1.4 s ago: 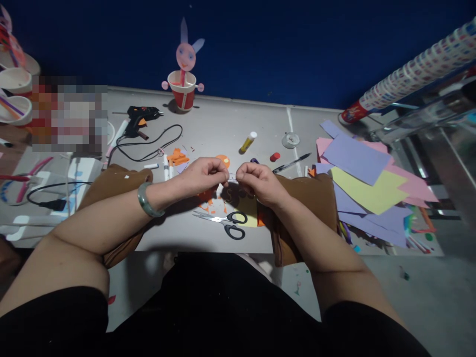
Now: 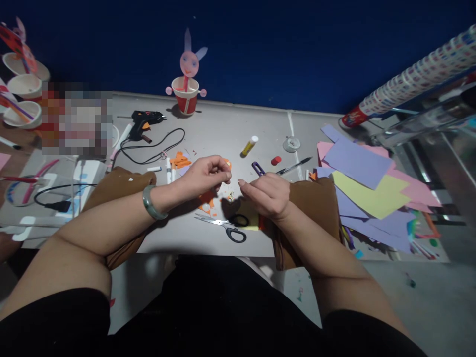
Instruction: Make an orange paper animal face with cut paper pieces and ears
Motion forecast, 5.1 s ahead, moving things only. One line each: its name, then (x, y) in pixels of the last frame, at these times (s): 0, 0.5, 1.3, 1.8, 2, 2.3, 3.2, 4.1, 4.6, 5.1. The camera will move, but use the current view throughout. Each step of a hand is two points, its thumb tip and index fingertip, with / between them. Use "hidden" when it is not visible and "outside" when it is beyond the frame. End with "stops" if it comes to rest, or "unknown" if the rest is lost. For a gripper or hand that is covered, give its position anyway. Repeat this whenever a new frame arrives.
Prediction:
left hand: (231, 175)/(228, 175) (237, 178)/(230, 182) (234, 181)/(230, 185) (233, 178)/(229, 182) (231, 179)/(229, 182) (231, 171)/(232, 183) (232, 175)/(231, 186) (231, 176)/(227, 181) stops
right hand: (241, 184)/(236, 187) (235, 186)/(234, 195) (241, 181)/(236, 180) (234, 178)/(238, 181) (236, 174)/(241, 179) (235, 176)/(240, 181) (232, 180)/(236, 182) (235, 181)/(237, 170) (234, 179)/(240, 183) (234, 181)/(238, 185)

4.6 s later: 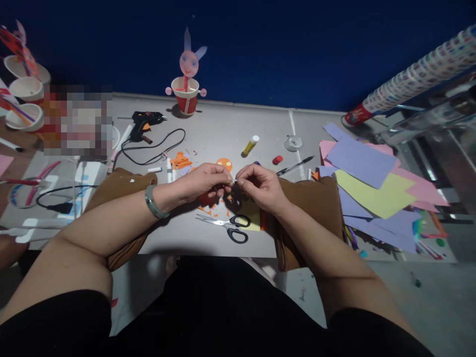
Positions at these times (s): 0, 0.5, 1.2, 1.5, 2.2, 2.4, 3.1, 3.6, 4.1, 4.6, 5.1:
left hand: (231, 179)/(229, 184) (233, 172)/(230, 183) (228, 182)/(229, 186) (225, 182)/(226, 185) (231, 170)/(229, 170) (232, 171)/(230, 169) (234, 174)/(229, 169) (232, 169)/(231, 171) (234, 174)/(230, 180) stops
right hand: (234, 180)/(241, 184) (235, 181)/(239, 186) (235, 184)/(237, 190) (233, 185)/(232, 189) (234, 178)/(234, 178) (236, 174)/(242, 180) stops

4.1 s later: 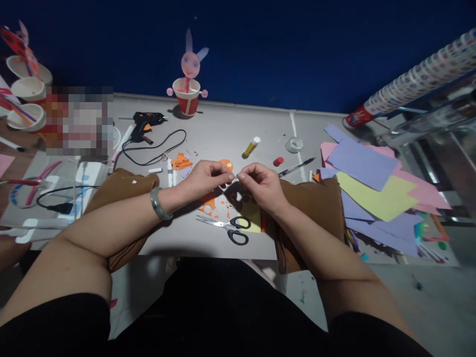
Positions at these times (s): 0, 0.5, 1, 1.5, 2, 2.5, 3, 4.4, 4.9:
right hand: (235, 174)/(241, 178) (235, 175)/(240, 179) (235, 173)/(242, 178) (236, 173)/(242, 177) (236, 178)/(233, 168) (237, 178)/(234, 170) (236, 179)/(233, 170) (236, 177)/(239, 180) (236, 176)/(240, 180)

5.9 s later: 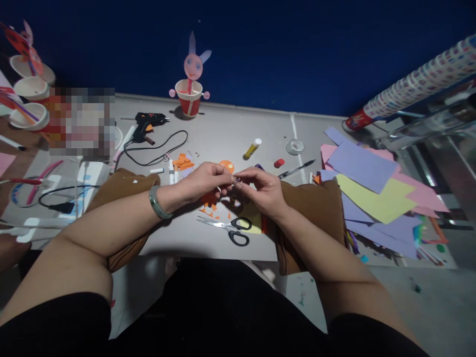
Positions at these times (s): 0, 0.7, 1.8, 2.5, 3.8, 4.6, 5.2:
right hand: (235, 184)/(234, 178) (237, 181)/(239, 182) (238, 177)/(242, 181) (236, 181)/(239, 178) (239, 174)/(242, 183) stops

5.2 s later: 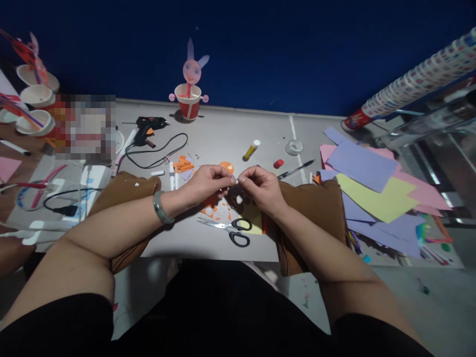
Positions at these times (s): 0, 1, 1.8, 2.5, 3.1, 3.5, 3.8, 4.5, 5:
black-handled scissors: (229, 228) (229, 228) (229, 228) (229, 228) (229, 228) (229, 228) (229, 228) (240, 193) (240, 174)
tiny lavender paper cutout: (237, 180) (236, 181) (237, 178) (234, 181) (237, 180) (230, 164) (224, 154) (211, 138) (214, 140)
left hand: (237, 180)/(233, 182) (234, 177)/(231, 181) (235, 177)/(233, 177) (237, 181)/(227, 177) (238, 182)/(232, 181) (232, 167)/(225, 169) (225, 155)/(221, 156) (211, 140)/(208, 142) (213, 141)/(209, 145)
right hand: (237, 177)/(241, 181) (236, 177)/(241, 182) (240, 175)/(243, 182) (239, 176)/(244, 183) (238, 176)/(242, 182) (245, 231)/(245, 223) (242, 234)/(241, 228) (254, 208)/(252, 207) (242, 198)/(251, 193)

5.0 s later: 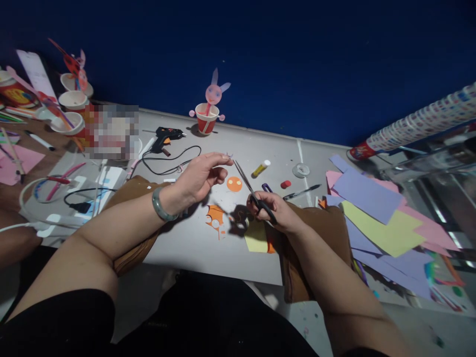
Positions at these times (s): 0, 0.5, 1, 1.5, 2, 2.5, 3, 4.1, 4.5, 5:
black-handled scissors: (252, 191) (253, 192) (252, 192) (252, 192) (226, 223) (227, 228) stops
tiny lavender paper cutout: (231, 157) (233, 160) (234, 163) (234, 164) (234, 165) (240, 179) (240, 184) hidden hidden hidden
left hand: (230, 158)/(226, 161) (233, 161)/(231, 165) (234, 164)/(232, 168) (233, 165)/(232, 168) (235, 165)/(229, 167) (240, 179)/(235, 183) (241, 184)/(234, 187) (220, 196)/(219, 202) (218, 199)/(230, 191) (217, 198)/(230, 189)
right hand: (252, 214)/(259, 210) (251, 213)/(258, 210) (249, 212)/(257, 211) (250, 211)/(259, 210) (237, 230)/(239, 225) (236, 226)/(239, 228) (239, 200)/(246, 198) (236, 188)/(241, 191) (235, 189)/(240, 193) (245, 193)/(242, 193)

